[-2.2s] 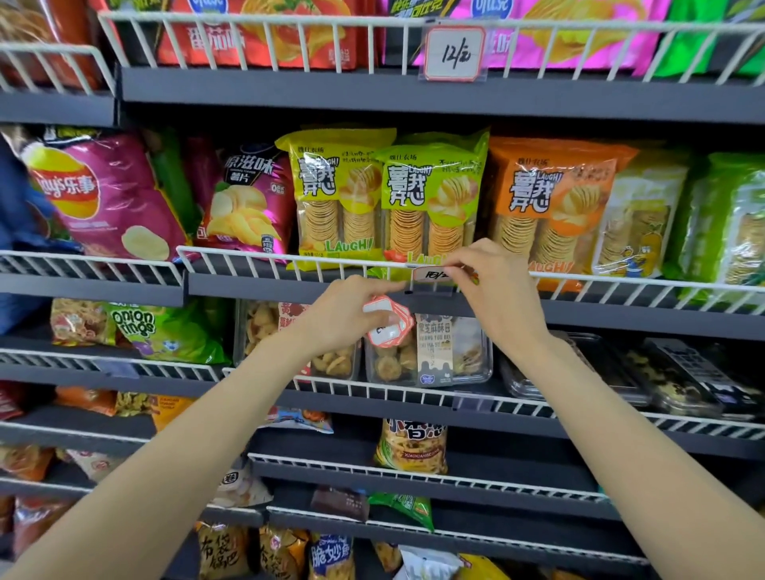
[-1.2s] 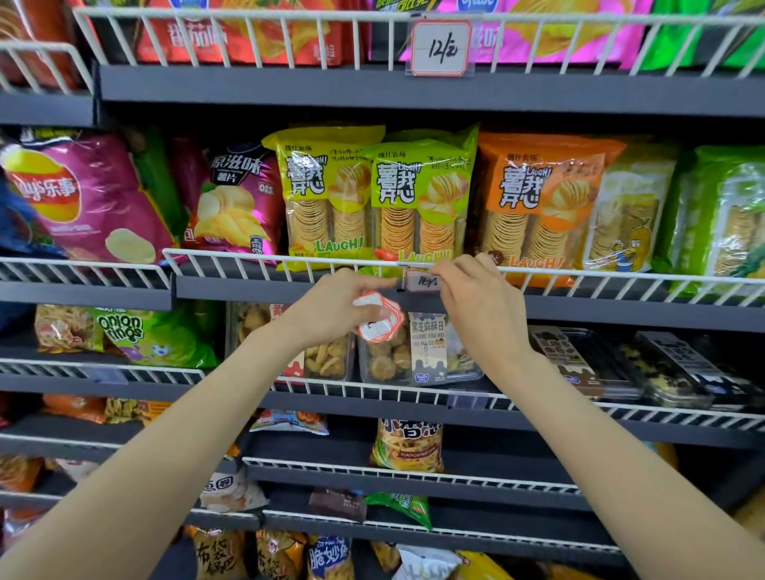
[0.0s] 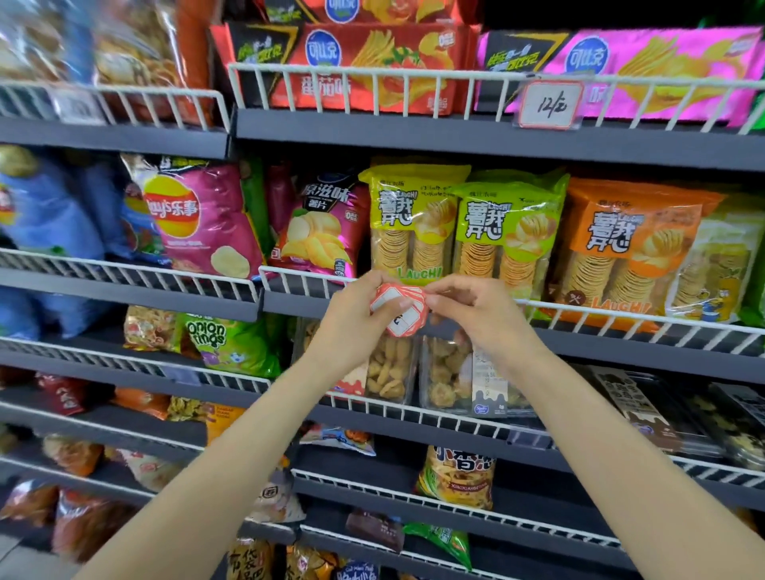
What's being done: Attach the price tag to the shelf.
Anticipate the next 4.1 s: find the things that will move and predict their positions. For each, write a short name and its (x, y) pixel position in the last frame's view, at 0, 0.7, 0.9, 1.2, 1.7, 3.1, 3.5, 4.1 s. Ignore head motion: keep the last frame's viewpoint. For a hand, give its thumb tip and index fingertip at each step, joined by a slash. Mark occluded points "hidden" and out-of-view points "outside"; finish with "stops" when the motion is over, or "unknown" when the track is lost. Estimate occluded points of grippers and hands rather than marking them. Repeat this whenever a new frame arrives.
stack of red-bordered price tags: (402, 310) (87, 286) (58, 283) outside outside outside outside outside
left hand: (406, 294)/(404, 287) (92, 274)/(96, 274) (59, 271)/(64, 272) outside outside outside outside outside
right hand: (426, 296)/(418, 295) (99, 269)/(98, 273) (64, 267)/(60, 271) outside/(1, 264) outside outside outside outside

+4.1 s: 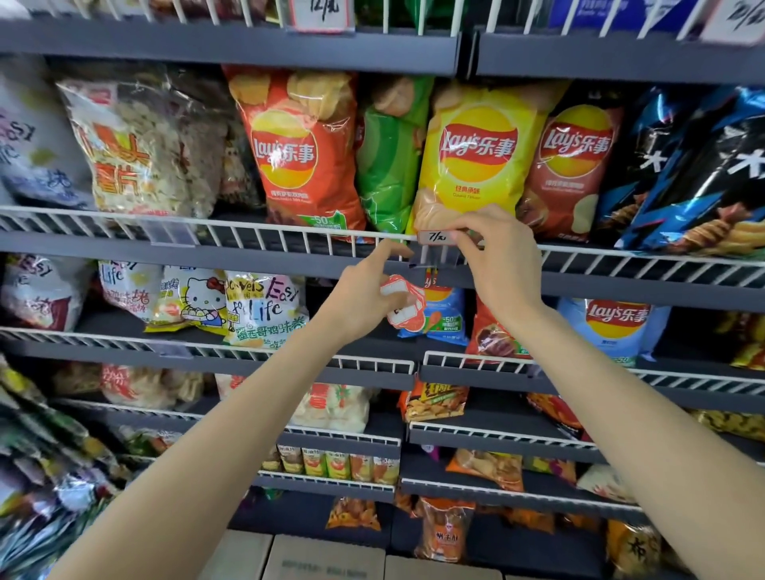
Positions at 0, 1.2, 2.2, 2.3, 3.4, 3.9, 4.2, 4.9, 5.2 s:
stack of red-bordered price tags: (405, 304) (401, 292) (274, 273) (221, 271) (146, 263) (134, 270) (119, 273) stops
7 yuan price tag: (438, 237) (431, 254) stops
4 yuan price tag: hidden hidden hidden hidden (142, 214) (134, 206) (127, 214) (154, 232) (151, 232)
left hand: (413, 295)/(410, 258) (411, 283)/(413, 250) (281, 258)/(272, 259) (225, 254)/(224, 254) (140, 248)/(144, 224) (131, 257)/(140, 227) (122, 262)/(137, 232) stops
right hand: (451, 227)/(441, 223) (468, 279)/(460, 257) (285, 255)/(283, 254) (227, 256)/(229, 251) (158, 208)/(156, 205) (150, 199)/(150, 196) (135, 200)/(141, 199) (177, 229)/(170, 216) (178, 235)/(171, 217)

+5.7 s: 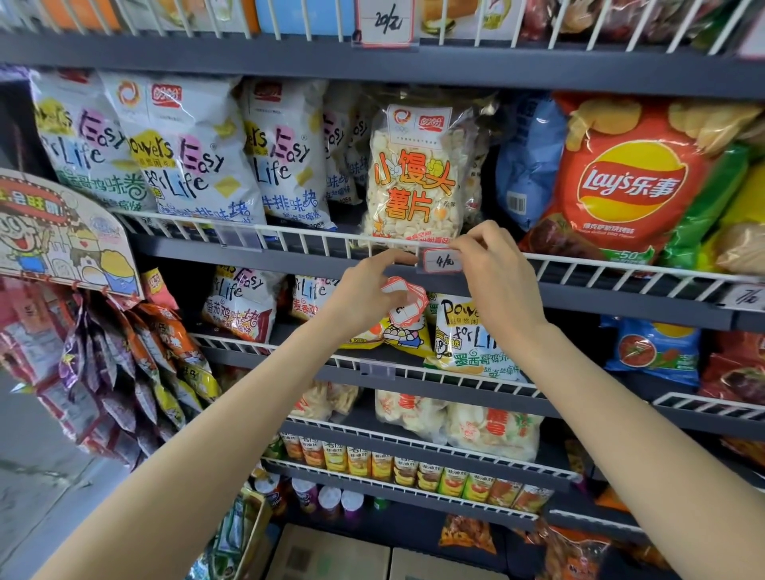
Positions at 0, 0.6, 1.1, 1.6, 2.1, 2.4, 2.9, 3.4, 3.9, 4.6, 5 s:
stack of red-bordered price tags: (405, 301) (397, 303) (397, 302) (397, 302) (399, 298) (399, 281) (407, 274) (303, 269) (189, 259) (220, 271) (202, 284)
5 yuan price tag: hidden hidden hidden hidden hidden hidden hidden hidden (254, 236) (256, 217) (241, 221)
left hand: (414, 292)/(418, 255) (406, 296)/(416, 260) (407, 295)/(417, 258) (407, 295)/(417, 259) (410, 290)/(420, 250) (409, 269)/(407, 249) (418, 262)/(407, 250) (310, 258)/(303, 251) (190, 245)/(191, 238) (220, 259)/(217, 222) (205, 272)/(211, 236)
right hand: (475, 281)/(460, 242) (445, 243)/(448, 239) (444, 246)/(441, 244) (452, 250)/(441, 241) (471, 273)/(452, 250) (473, 266)/(451, 242) (430, 254)/(417, 252) (318, 255)/(318, 257) (260, 232)/(247, 234) (258, 216)/(250, 212) (238, 214)/(234, 213)

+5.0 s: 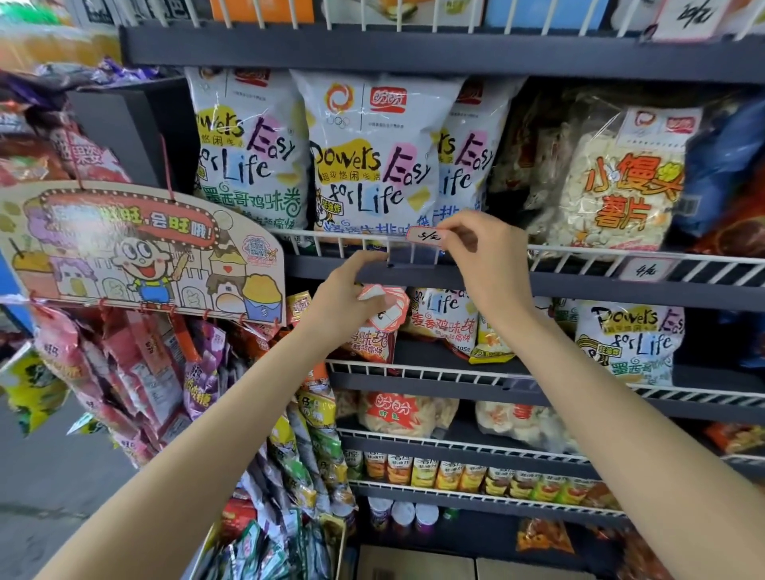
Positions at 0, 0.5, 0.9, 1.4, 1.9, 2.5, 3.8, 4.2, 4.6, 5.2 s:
stack of red-bordered price tags: (385, 307) (378, 308) (377, 306) (379, 300) (373, 278) (440, 301) (511, 403) (517, 402) (507, 418) (501, 412)
5 yuan price tag: (428, 237) (412, 256) stops
3.5 yuan price tag: hidden hidden hidden hidden hidden hidden (557, 374) (558, 375) (552, 374) (529, 384)
left hand: (392, 294)/(389, 254) (385, 297)/(386, 255) (385, 294)/(385, 253) (390, 288)/(386, 245) (379, 263)/(376, 255) (453, 285)/(442, 280) (515, 393)/(492, 377) (523, 391)/(499, 377) (512, 406)/(505, 381) (497, 400)/(506, 381)
right hand: (443, 230)/(434, 229) (442, 266)/(427, 244) (437, 264)/(428, 248) (443, 266)/(426, 250) (426, 265)/(416, 241) (469, 293)/(462, 292) (565, 374)/(559, 373) (566, 371)/(559, 377) (562, 370)/(553, 372) (536, 387)/(536, 384)

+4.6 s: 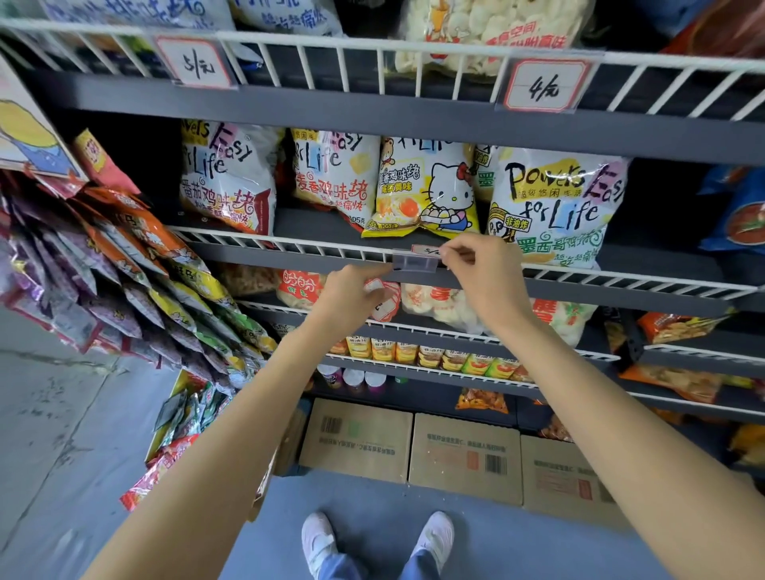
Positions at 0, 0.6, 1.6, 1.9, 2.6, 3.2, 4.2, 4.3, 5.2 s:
stack of red-bordered price tags: (382, 299) (378, 293) (381, 283) (378, 269) (422, 270) (529, 305) outside outside outside
3.5 yuan price tag: (428, 250) (408, 262) (406, 260) (412, 261) hidden hidden (414, 261) stops
left hand: (386, 286)/(390, 259) (372, 280)/(393, 258) (383, 272)/(390, 250) (382, 257)/(381, 250) (433, 252)/(420, 247) (547, 288)/(527, 268) outside outside outside
right hand: (446, 246)/(439, 249) (423, 267)/(421, 263) (450, 292)/(433, 273) (451, 300)/(431, 269) (448, 256)/(436, 250) (566, 302)/(568, 291) outside outside outside

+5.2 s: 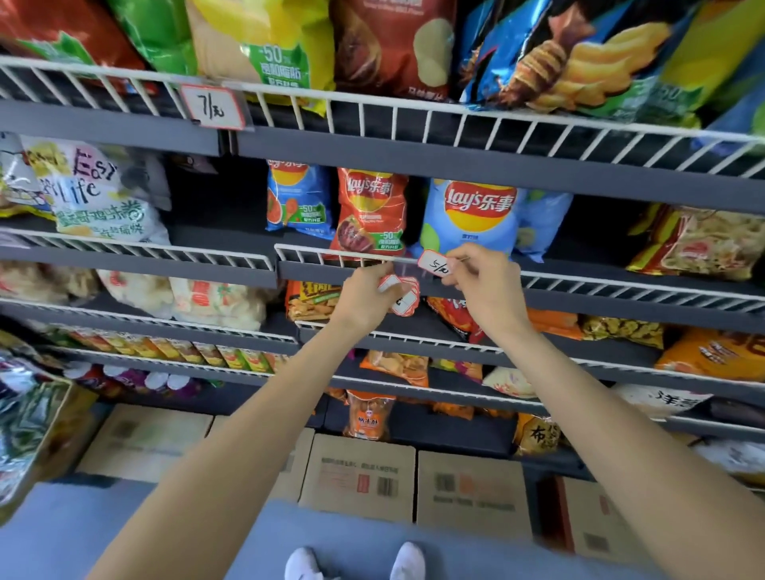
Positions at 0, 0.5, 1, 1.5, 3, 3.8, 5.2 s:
stack of red-bordered price tags: (400, 295) (384, 313) (380, 311) (381, 310) (429, 287) (754, 320) outside
3.5 yuan price tag: (436, 264) (421, 260) (407, 266) (409, 271) hidden (419, 269) (419, 269)
left hand: (408, 283)/(403, 277) (389, 302)/(389, 269) (379, 300)/(389, 269) (381, 298)/(389, 266) (439, 271)/(437, 271) outside/(756, 309) outside
right hand: (454, 259)/(446, 260) (436, 253)/(432, 252) (428, 276)/(424, 272) (446, 308)/(431, 283) (454, 272)/(443, 269) outside outside

